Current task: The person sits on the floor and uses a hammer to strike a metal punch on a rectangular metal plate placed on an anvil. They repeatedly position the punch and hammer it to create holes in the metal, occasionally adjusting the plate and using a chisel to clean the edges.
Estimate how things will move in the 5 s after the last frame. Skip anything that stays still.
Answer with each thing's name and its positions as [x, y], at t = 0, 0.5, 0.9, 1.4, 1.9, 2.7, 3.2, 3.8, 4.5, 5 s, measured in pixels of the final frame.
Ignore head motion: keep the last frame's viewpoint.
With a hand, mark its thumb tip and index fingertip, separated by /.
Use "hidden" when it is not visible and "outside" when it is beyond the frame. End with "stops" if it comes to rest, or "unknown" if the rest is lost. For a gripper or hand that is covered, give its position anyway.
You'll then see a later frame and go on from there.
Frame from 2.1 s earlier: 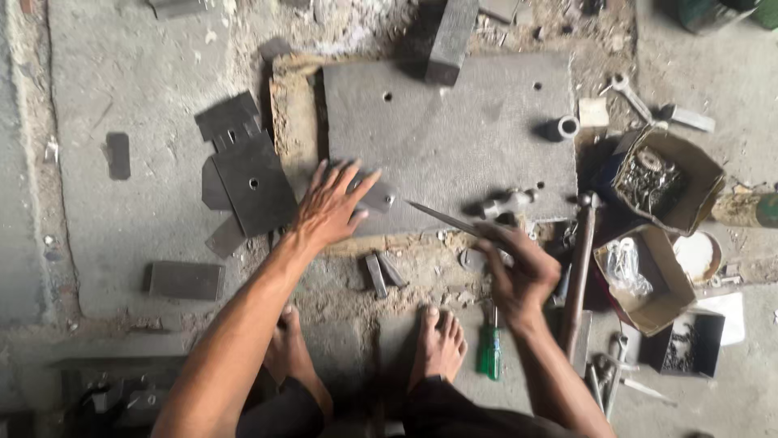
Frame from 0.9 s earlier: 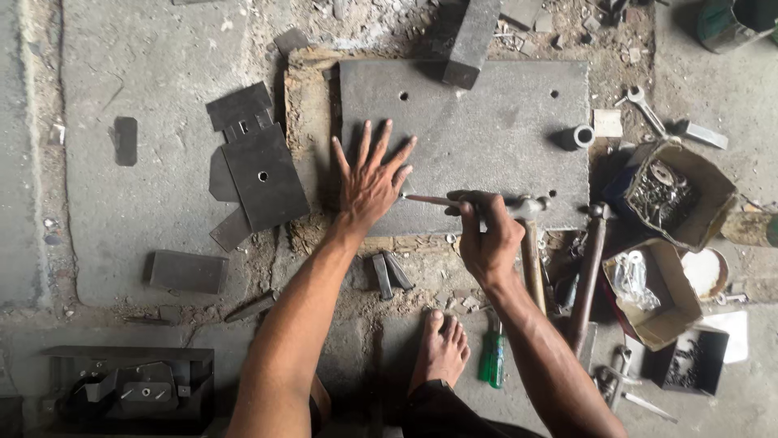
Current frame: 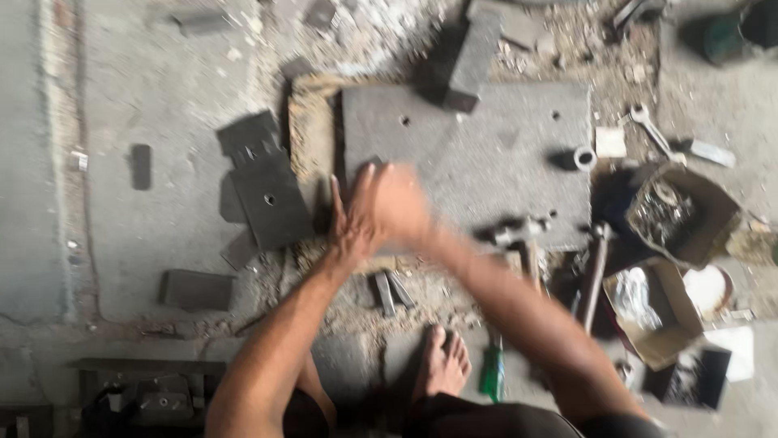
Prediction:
small rectangular metal plate with hole: [377, 181] [377, 179] [380, 183] [390, 189] [403, 176] [401, 177] [401, 174] [389, 166] [416, 191] [409, 190]
ball-peen hammer with light wooden handle: [530, 258] [530, 258] [530, 258] [534, 268] [537, 284] [500, 279] [471, 254] [445, 230] [421, 213] [418, 199]
thin pointed metal file: [424, 227] [415, 243] hidden hidden hidden hidden hidden hidden hidden hidden
left hand: [400, 221]/[407, 189] [401, 203]/[409, 172] [400, 205]/[408, 174] [402, 188]/[402, 156] [406, 193]/[408, 161] [407, 195]/[407, 167] [408, 197]/[407, 168] [392, 188]/[400, 158] [394, 217]/[415, 189] [389, 220]/[417, 189]
right hand: [374, 198]/[366, 184] [466, 234]/[456, 234] [424, 156]/[425, 149] [532, 286]/[529, 282] [530, 308]/[545, 283] [500, 268]/[526, 241] [482, 261]/[494, 230] [467, 250]/[480, 220] [456, 230]/[468, 197] [454, 216]/[464, 182]

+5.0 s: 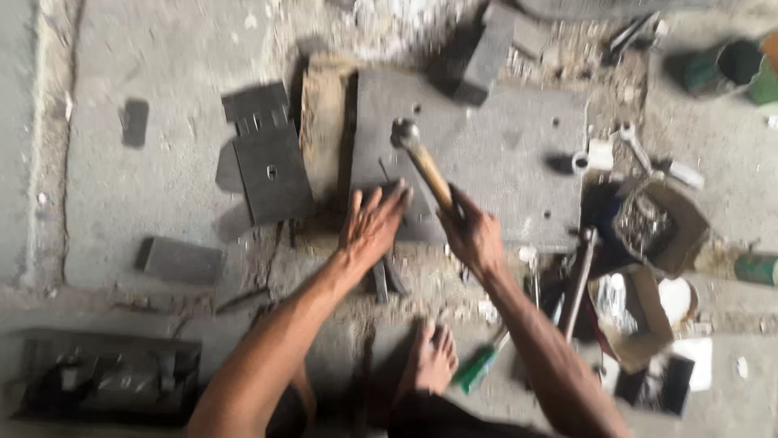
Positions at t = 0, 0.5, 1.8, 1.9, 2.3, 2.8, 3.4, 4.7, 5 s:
small rectangular metal plate with hole: [400, 186] [406, 183] [382, 171] [382, 169] [384, 169] [380, 157] [379, 154] [369, 171] [397, 204]
ball-peen hammer with light wooden handle: [433, 180] [432, 183] [412, 156] [417, 158] [407, 160] [421, 220] [425, 226] [534, 215] [541, 228]
left hand: [377, 214]/[408, 185] [383, 210]/[407, 184] [383, 172]/[346, 148] [383, 172]/[346, 148] [384, 172]/[343, 143] [371, 157]/[343, 133] [377, 160]/[340, 131] [361, 174]/[352, 165] [373, 197]/[367, 185]
right hand: [445, 212]/[456, 182] [441, 214]/[452, 188] [426, 192]/[437, 164] [430, 196]/[442, 167] [422, 193]/[432, 168] [438, 248]/[446, 220] [435, 250]/[441, 222] [521, 232]/[526, 222] [412, 220]/[413, 203]

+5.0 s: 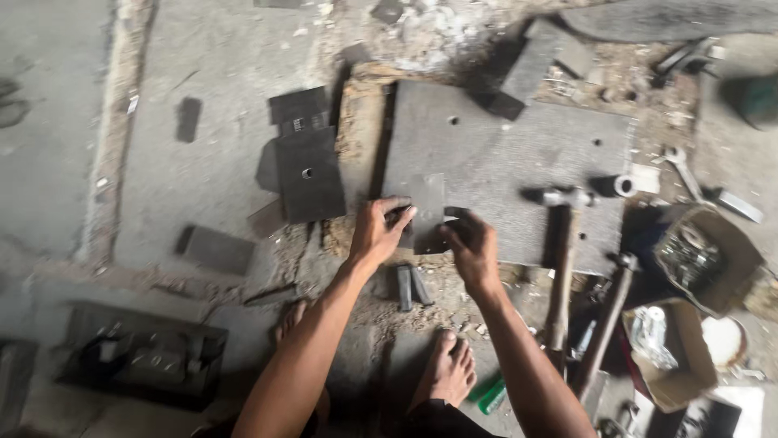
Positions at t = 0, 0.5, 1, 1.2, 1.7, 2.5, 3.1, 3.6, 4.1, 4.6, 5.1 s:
small rectangular metal plate with hole: [428, 213] [473, 237] [523, 236] [516, 237] [467, 212] [464, 212] [456, 213] stops
large dark hinged metal plate: [306, 156] [321, 151] [453, 183] [467, 191] [466, 194] [455, 195] stops
left hand: [405, 205]/[399, 193] [320, 170]/[290, 152] [409, 215]/[398, 172] [439, 247]/[438, 186] [444, 229]/[436, 174] [446, 236]/[447, 171] [444, 238]/[441, 173] [443, 237]/[441, 174] stops
right hand: [442, 230]/[444, 212] [482, 254]/[483, 245] [530, 254]/[535, 244] [524, 253]/[528, 242] [474, 247]/[490, 224] [463, 264]/[477, 236] [464, 255]/[469, 231] [461, 265]/[470, 243] [459, 275]/[471, 255] [457, 258]/[465, 243] [456, 260]/[463, 244]

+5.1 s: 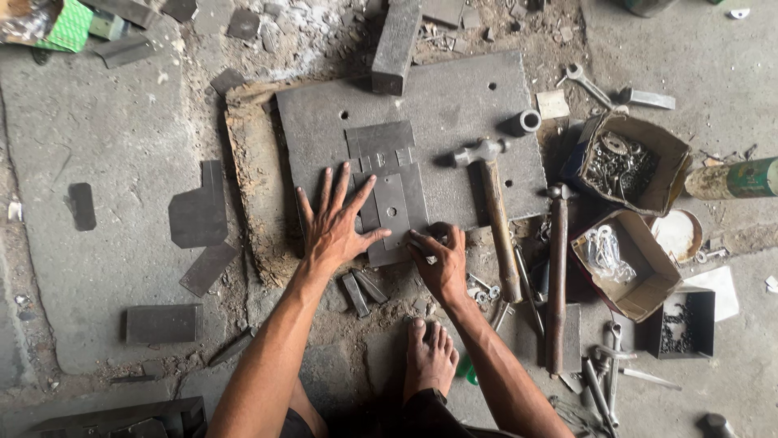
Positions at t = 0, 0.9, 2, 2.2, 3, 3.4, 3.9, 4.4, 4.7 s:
small rectangular metal plate with hole: [391, 211] [391, 209] [417, 217] stops
left hand: [390, 239]/[372, 178] [391, 236]/[373, 176] [389, 230]/[375, 173] [390, 229]/[377, 170] [391, 231]/[380, 174] [390, 231]/[381, 173] [391, 228]/[381, 173] [389, 232]/[381, 173] [396, 240]/[387, 181]
right hand: [412, 249]/[413, 232] [412, 248]/[415, 231] [702, 298]/[715, 303] [691, 283]/[712, 286] [694, 287]/[701, 283] [692, 286]/[701, 285] [713, 284]/[713, 278] [719, 281]/[721, 277] [754, 281]/[751, 286]

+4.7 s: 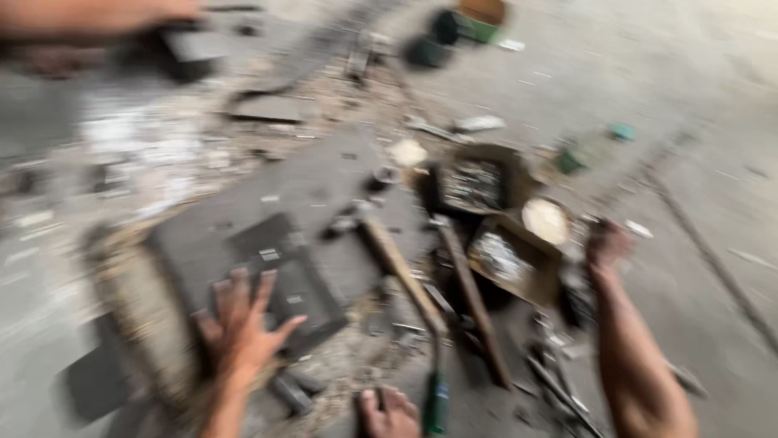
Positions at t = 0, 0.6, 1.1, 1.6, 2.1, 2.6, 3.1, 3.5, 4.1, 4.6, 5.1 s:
small thin metal scriber: hidden hidden hidden [425, 316] [398, 307] [364, 296] [331, 279] [312, 267] [299, 264] [289, 267] [295, 266]
left hand: [302, 321]/[269, 271] [320, 318]/[282, 269] [323, 314]/[284, 265] [324, 315]/[284, 265] [320, 318]/[276, 271] [312, 314]/[267, 268] [313, 317]/[268, 272] stops
right hand: [593, 214]/[595, 218] [412, 277]/[412, 267] [492, 289]/[503, 261] [448, 304]/[445, 297] [388, 308]/[385, 309] [365, 287]/[365, 283] [337, 276]/[341, 276] [317, 260]/[320, 258] [304, 259]/[308, 256] [294, 265]/[299, 259] [300, 268]/[300, 264]

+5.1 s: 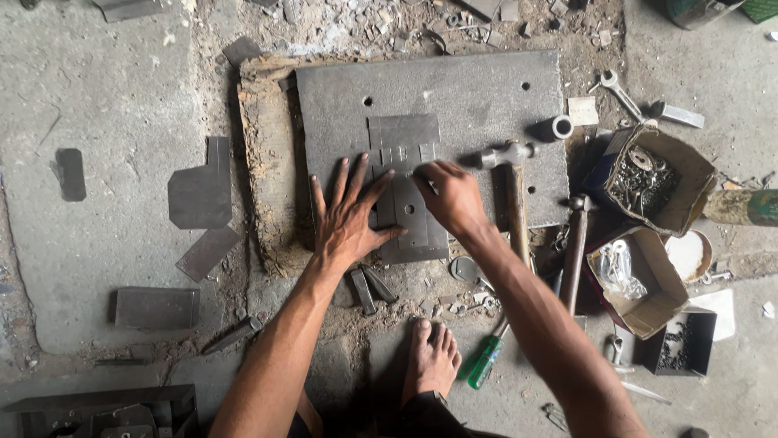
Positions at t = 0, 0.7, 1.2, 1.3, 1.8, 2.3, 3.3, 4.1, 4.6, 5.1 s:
small rectangular metal plate with hole: [410, 209] [410, 209] [410, 209] [410, 209] [410, 209] [410, 209] [359, 208] [201, 227] [222, 237] [175, 243]
hammer with dark head and brown handle: hidden hidden hidden hidden outside outside outside outside [578, 103] [559, 56]
small thin metal scriber: [413, 176] [416, 246] [411, 246] hidden hidden hidden hidden hidden hidden hidden
left hand: [405, 239]/[389, 174] [404, 241]/[388, 175] [408, 239]/[391, 175] [408, 241]/[393, 175] [403, 230]/[388, 164] [396, 236]/[381, 169] [360, 227]/[364, 198] [185, 240]/[200, 211] [251, 274]/[262, 239] [311, 312]/[313, 290]
right hand: [418, 182]/[418, 177] [422, 250]/[421, 242] [422, 258]/[417, 247] [442, 255]/[444, 249] [699, 295]/[706, 297] [461, 278]/[471, 269] [499, 314]/[508, 311] outside [569, 111]/[575, 92] [439, 260]/[440, 251]

